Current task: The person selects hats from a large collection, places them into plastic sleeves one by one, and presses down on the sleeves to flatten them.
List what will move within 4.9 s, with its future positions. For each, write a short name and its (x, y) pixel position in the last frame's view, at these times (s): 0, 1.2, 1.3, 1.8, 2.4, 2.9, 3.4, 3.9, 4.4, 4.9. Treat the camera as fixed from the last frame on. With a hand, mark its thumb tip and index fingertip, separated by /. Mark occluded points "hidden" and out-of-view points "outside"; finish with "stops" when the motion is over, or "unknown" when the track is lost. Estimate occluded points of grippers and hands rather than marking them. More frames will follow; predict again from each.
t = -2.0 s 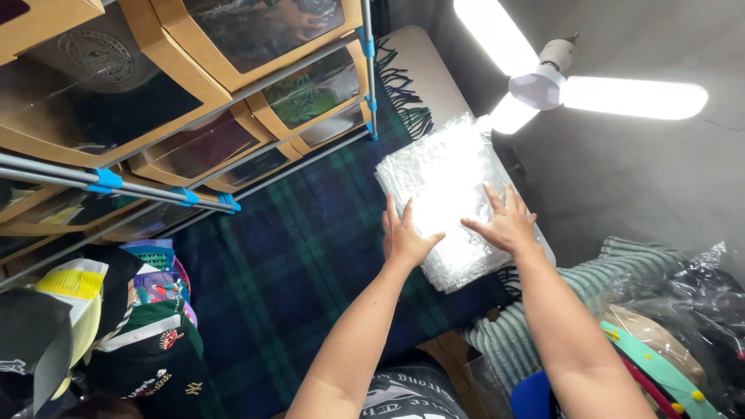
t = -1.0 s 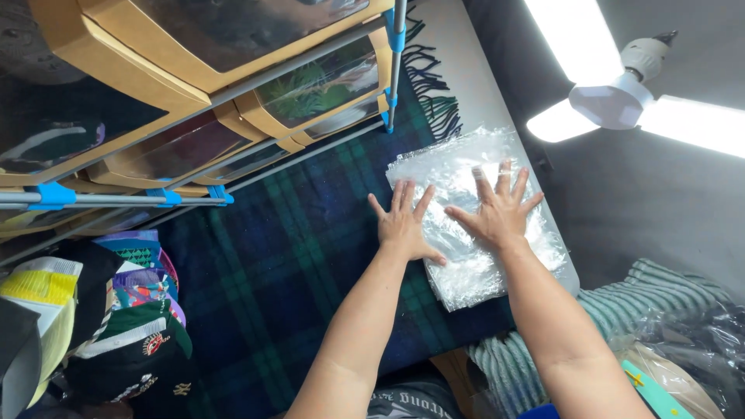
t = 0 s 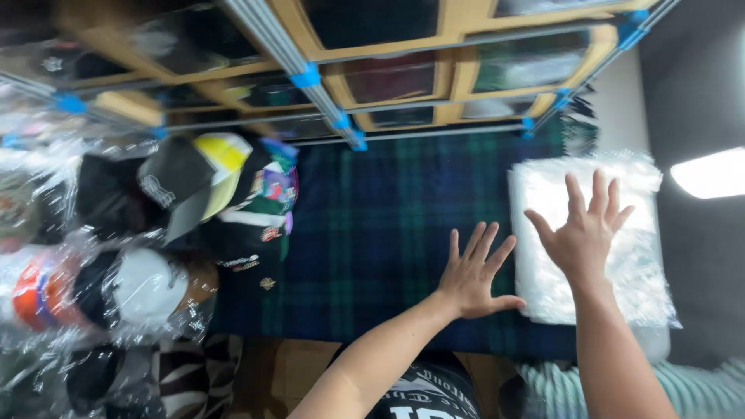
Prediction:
olive green mesh-back cap: hidden outside outside outside outside (27, 265) (217, 216) (396, 232) (450, 231) (407, 241)
clear plastic sleeve: hidden outside outside outside outside (2, 268) (200, 224) (354, 243) (369, 243) (299, 265)
left hand: (520, 307)/(512, 239) (0, 379)/(3, 376) outside outside outside outside (178, 289)/(168, 254) (323, 290)/(298, 247) (243, 258)/(244, 257) (96, 327)/(103, 346)
right hand: (526, 216)/(564, 179) (284, 311)/(309, 287) (258, 318)/(284, 309) (160, 348)/(178, 336) (32, 321)/(26, 298) (112, 281)/(102, 267) (270, 301)/(250, 281) (441, 255)/(436, 253) (506, 257)/(499, 251) (451, 255)/(447, 252)

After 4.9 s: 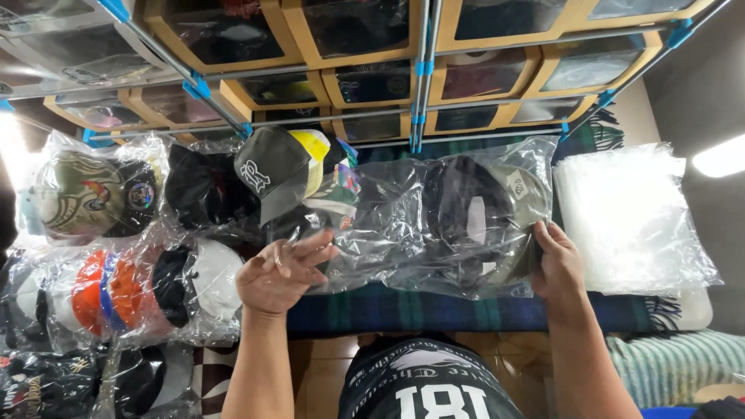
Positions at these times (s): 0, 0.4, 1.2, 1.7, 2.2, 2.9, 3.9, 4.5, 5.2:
olive green mesh-back cap: (485, 221) (477, 244) (467, 260) (364, 230) (394, 249) (401, 196) stops
clear plastic sleeve: (433, 219) (408, 241) (393, 270) (487, 226) (536, 199) (550, 257) (523, 255) (501, 245) (487, 234)
left hand: (271, 266)/(285, 280) (320, 263)/(357, 231) (404, 276)/(414, 261) (332, 272)/(340, 249) (374, 226)/(362, 223) (461, 270)/(498, 236) (456, 221)/(454, 218) (450, 246)/(423, 224) (499, 316)/(495, 279)
right hand: (540, 223)/(533, 222) (537, 235)/(530, 231) (525, 227)/(513, 231) (581, 223)/(574, 230) (654, 223)/(649, 228) (627, 320)/(622, 320) (574, 348)/(550, 348) (536, 334)/(552, 350) (520, 310)/(526, 313)

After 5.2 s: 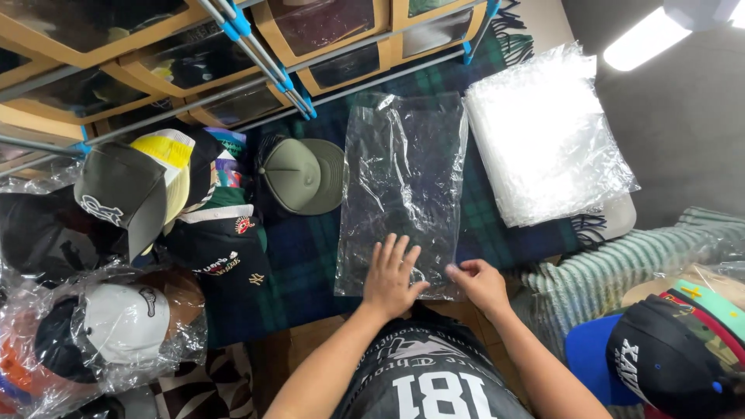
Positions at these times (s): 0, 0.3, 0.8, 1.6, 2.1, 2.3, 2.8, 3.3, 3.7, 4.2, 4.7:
clear plastic sleeve: (403, 196) (407, 195) (397, 192) (403, 199) (404, 198) (412, 199) (404, 227) (399, 238) (405, 241) (408, 225) (405, 231)
left hand: (427, 281)/(415, 245) (457, 292)/(437, 240) (450, 287)/(426, 234) (345, 253)/(355, 242) (341, 239)/(341, 243) (354, 249)/(348, 250) (351, 257)/(345, 255) (366, 260)/(353, 235) (466, 183)/(451, 186) (434, 215)/(431, 203) (390, 275)/(386, 209)
right hand: (451, 265)/(461, 264) (467, 185)/(465, 197) (444, 172)/(461, 156) (465, 233)/(455, 229) (470, 232)/(462, 238) (472, 229)/(466, 234) (462, 242)/(465, 251) (463, 241)/(472, 251) (462, 246)/(473, 253) (466, 239)/(486, 229) (422, 240)/(432, 195)

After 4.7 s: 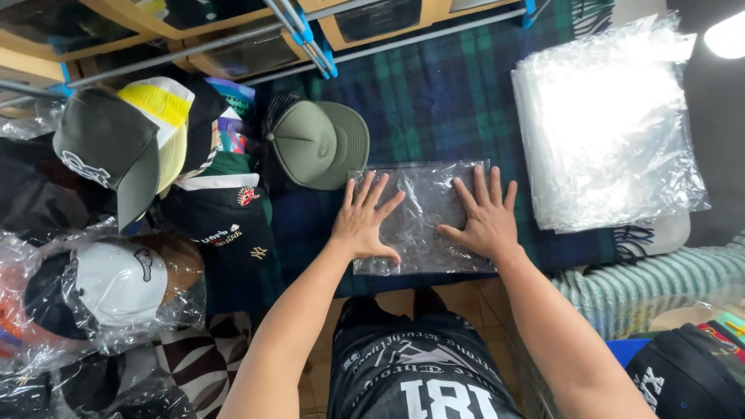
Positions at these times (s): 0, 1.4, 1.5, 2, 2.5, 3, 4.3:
clear plastic sleeve: (421, 218) (424, 210) (425, 211) (425, 215) (414, 223) (410, 247) (638, 133)
left hand: (399, 264)/(403, 191) (406, 252)/(409, 185) (407, 252)/(409, 184) (409, 246)/(409, 184) (376, 263)/(344, 223) (352, 254)/(343, 245) (588, 180)/(579, 139)
right hand: (438, 229)/(456, 180) (408, 227)/(423, 175) (408, 228)/(424, 174) (441, 253)/(465, 215) (458, 252)/(500, 233) (459, 284)/(468, 275) (658, 188)/(676, 215)

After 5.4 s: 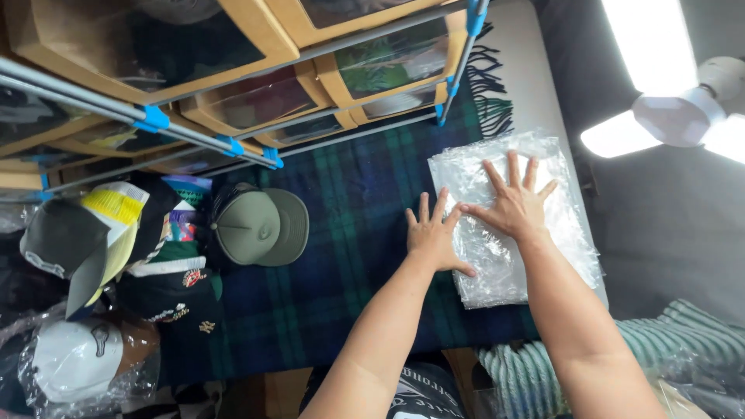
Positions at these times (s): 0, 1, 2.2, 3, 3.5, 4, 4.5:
clear plastic sleeve: (512, 221) (491, 228) stops
black cap with embroidered script: hidden outside outside outside outside outside (171, 286)
clear plastic sleeve: hidden outside outside outside outside outside (168, 283)
left hand: (476, 277)/(461, 205) (291, 342)/(267, 318) outside outside outside outside (36, 402)/(9, 400)
right hand: (458, 208)/(484, 161) (373, 313)/(369, 258) (285, 324)/(288, 290) outside outside outside (217, 292)/(222, 285)

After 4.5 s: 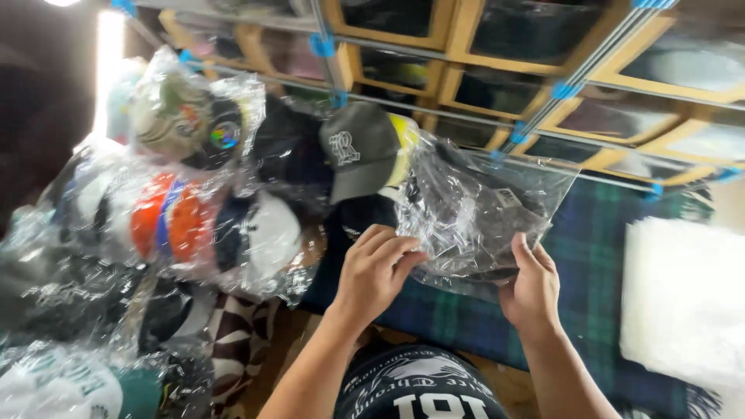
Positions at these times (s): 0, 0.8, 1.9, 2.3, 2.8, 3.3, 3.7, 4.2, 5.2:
black cap with embroidered script: (480, 219) (551, 276) (523, 297) (528, 313) (559, 281) (545, 297) (518, 310) (421, 316) (362, 236)
clear plastic sleeve: (480, 215) (512, 272) (471, 287) (477, 308) (500, 264) (499, 304) (468, 318) (474, 309) (531, 334)
left hand: (426, 252)/(424, 239) (420, 299)/(402, 278) (432, 281)/(434, 248) (435, 372)/(439, 312) (377, 274)/(380, 277) (437, 306)/(451, 304) (455, 338)/(462, 330) (402, 348)/(407, 349) (371, 252)/(383, 238)
right hand: (523, 241)/(513, 239) (613, 291)/(604, 285) (595, 309)/(584, 304) (605, 317)/(593, 312) (615, 290)/(603, 284) (614, 286)/(600, 284) (589, 287)/(575, 289) (554, 295)/(543, 297) (633, 367)/(633, 368)

